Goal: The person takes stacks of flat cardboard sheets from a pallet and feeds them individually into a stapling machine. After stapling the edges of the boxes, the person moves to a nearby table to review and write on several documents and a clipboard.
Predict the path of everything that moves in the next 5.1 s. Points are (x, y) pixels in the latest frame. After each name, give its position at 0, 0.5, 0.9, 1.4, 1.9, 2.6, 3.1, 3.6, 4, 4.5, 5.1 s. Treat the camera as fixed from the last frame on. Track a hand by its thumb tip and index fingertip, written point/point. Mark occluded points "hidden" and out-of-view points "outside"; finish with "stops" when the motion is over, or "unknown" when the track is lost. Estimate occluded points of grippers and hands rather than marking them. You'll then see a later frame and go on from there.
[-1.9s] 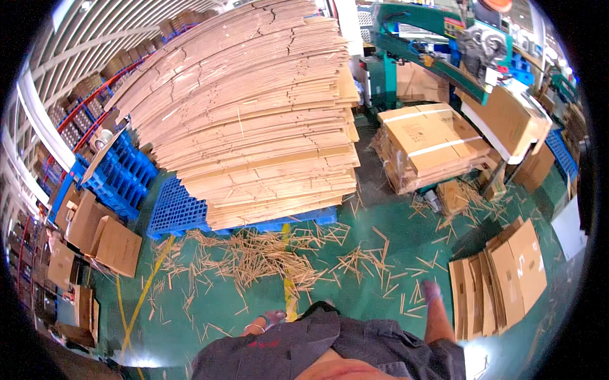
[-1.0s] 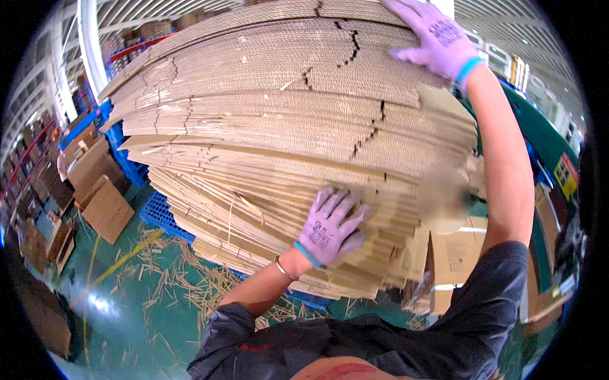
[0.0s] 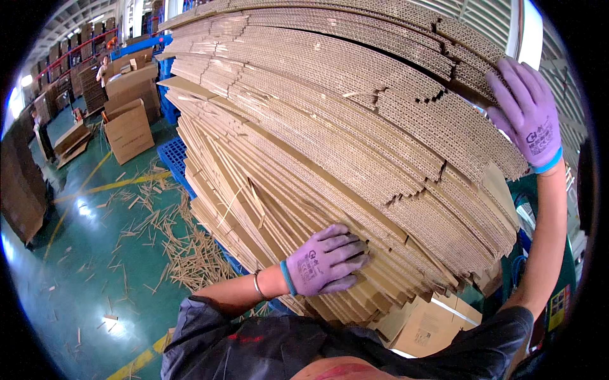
bundle of flat cardboard sheets: (362, 24) (359, 18) (404, 36) (530, 179) (481, 256) (458, 230) (463, 271) (424, 195) (379, 227) (404, 278) (430, 327)
left hand: (354, 282)/(369, 259) (352, 280)/(369, 257) (354, 281)/(372, 264) (221, 19)/outside unknown
right hand: (505, 108)/(493, 66) (507, 109)/(501, 43) unknown

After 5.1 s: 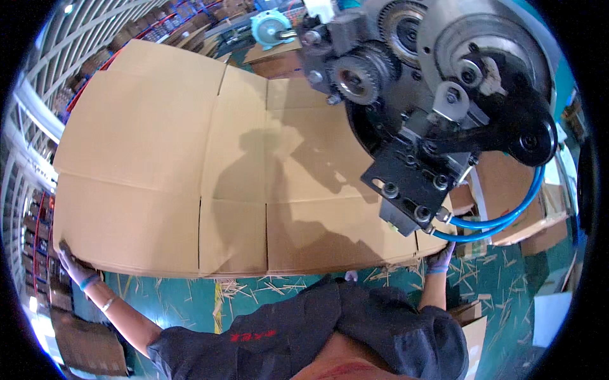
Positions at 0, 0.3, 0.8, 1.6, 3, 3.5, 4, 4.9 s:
bundle of flat cardboard sheets: (243, 166) (263, 192) (404, 184) (463, 162) hidden hidden (394, 186) (394, 186)
bundle of flat cardboard sheets: (111, 114) (111, 114) (111, 114) (111, 114) (111, 114) (111, 114) (111, 109) (167, 116)
left hand: (61, 247)/(61, 240) (80, 241)/(72, 231) (185, 201)/(174, 198) (358, 248)/(354, 242) (219, 264)/(211, 257) (189, 231)/(184, 222) (148, 211)/(142, 202) (94, 169)/(80, 151)
right hand: (455, 233)/(443, 223) (478, 219)/(472, 211) (528, 174)/(519, 172) (530, 176)/(536, 165) (115, 120)/(98, 104) (113, 126)/(98, 115) (113, 109)/(92, 109) (213, 106)/(168, 60)

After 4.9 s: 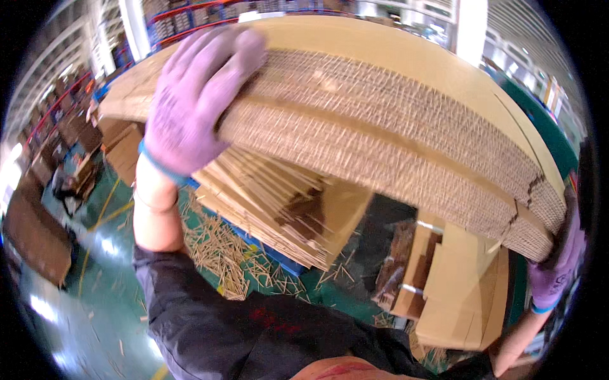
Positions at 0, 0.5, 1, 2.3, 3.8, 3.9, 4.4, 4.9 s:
bundle of flat cardboard sheets: (343, 109) (393, 131) (334, 94) (317, 191) (403, 268) (398, 282) (482, 277) (489, 311)
left hand: (237, 107)/(256, 46) (355, 190)/(406, 170) (119, 168)/(62, 175) (27, 206)/(37, 181) (271, 196)/(258, 177) (270, 207)/(256, 189) (377, 298)/(371, 290) (362, 317)/(360, 312)
right hand: (535, 235)/(571, 191) (550, 260)/(561, 242) (520, 264)/(527, 247) (463, 322)/(458, 313) (525, 336)/(525, 332) (534, 334)/(535, 327) unknown

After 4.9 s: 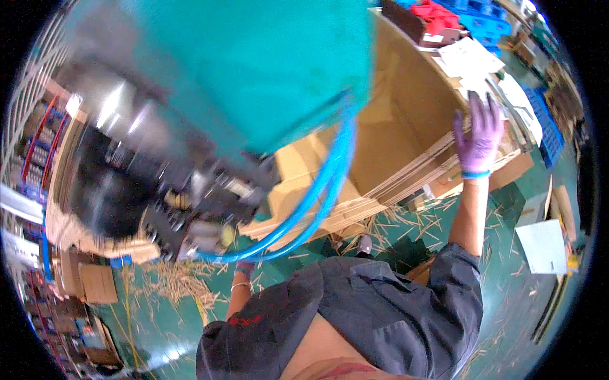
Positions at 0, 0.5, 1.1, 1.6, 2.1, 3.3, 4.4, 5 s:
bundle of flat cardboard sheets: (366, 166) (266, 177) stops
printed cardboard box blank: hidden (300, 156) (300, 156) (300, 156) (301, 163) (280, 179) (369, 207) (351, 193)
left hand: (255, 252)/(255, 248) (245, 290)/(244, 285) (242, 233)/(243, 230) (239, 173)/(242, 178) (258, 186)/(259, 196) (259, 170)/(262, 165) (259, 132)/(271, 114) (238, 136)/(246, 117)
right hand: (464, 114)/(474, 91) (338, 250)/(338, 245) (340, 242)/(339, 245) (345, 245)/(346, 246) (297, 258)/(307, 257) (256, 217)/(275, 212) (425, 322)/(437, 299) (431, 264)/(427, 256)

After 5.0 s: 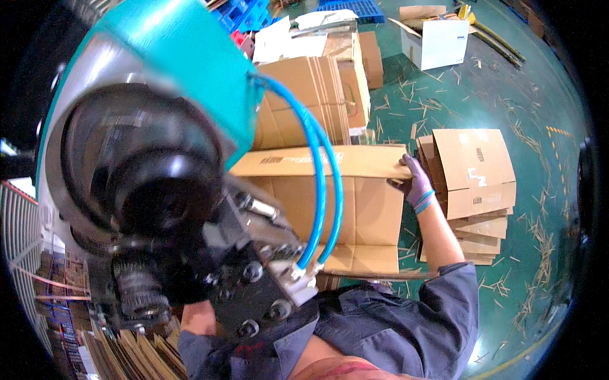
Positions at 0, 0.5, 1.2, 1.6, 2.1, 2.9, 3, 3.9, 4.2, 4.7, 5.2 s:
printed cardboard box blank: (319, 204) (371, 212) (300, 195) (308, 209) (324, 219) (404, 195) (411, 194) (477, 179) stops
printed cardboard box blank: hidden hidden hidden hidden hidden hidden hidden (289, 224) (289, 224) (256, 260) (261, 262)
left hand: (213, 268)/(201, 249) (232, 245)/(222, 226) (232, 241)/(217, 224) (237, 237)/(220, 215) (235, 234)/(220, 221) (272, 284)/(268, 267) (262, 272)/(253, 254) (356, 272)/(358, 258) (289, 299)/(280, 303) (264, 295)/(274, 299) (241, 277)/(235, 271)
right hand: (410, 150)/(402, 153) (457, 212)/(451, 173) (436, 217)/(439, 177) (437, 226)/(440, 200) (422, 228)/(420, 209) (545, 252)/(546, 237) (549, 243)/(548, 229) (497, 271)/(501, 267) (409, 309)/(409, 305) (324, 303)/(314, 287) (357, 283)/(346, 271)

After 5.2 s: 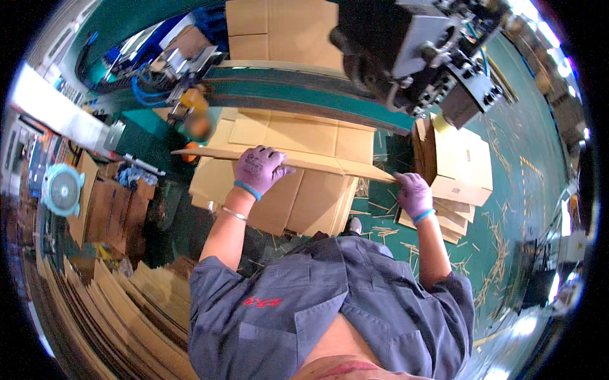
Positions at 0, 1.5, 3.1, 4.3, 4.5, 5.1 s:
printed cardboard box blank: (290, 166) (369, 117) (336, 130) (405, 152) (427, 146) (459, 132)
left hand: (287, 165)/(281, 158) (289, 121)/(285, 96) (307, 104)/(305, 70) (326, 178)/(330, 161) (291, 155)/(277, 134) (404, 159)/(398, 141)
right hand: (403, 188)/(398, 174) (435, 94)/(425, 94) (489, 134)/(483, 124) (523, 189)/(520, 180) (526, 183)/(523, 177) (544, 191)/(543, 189)

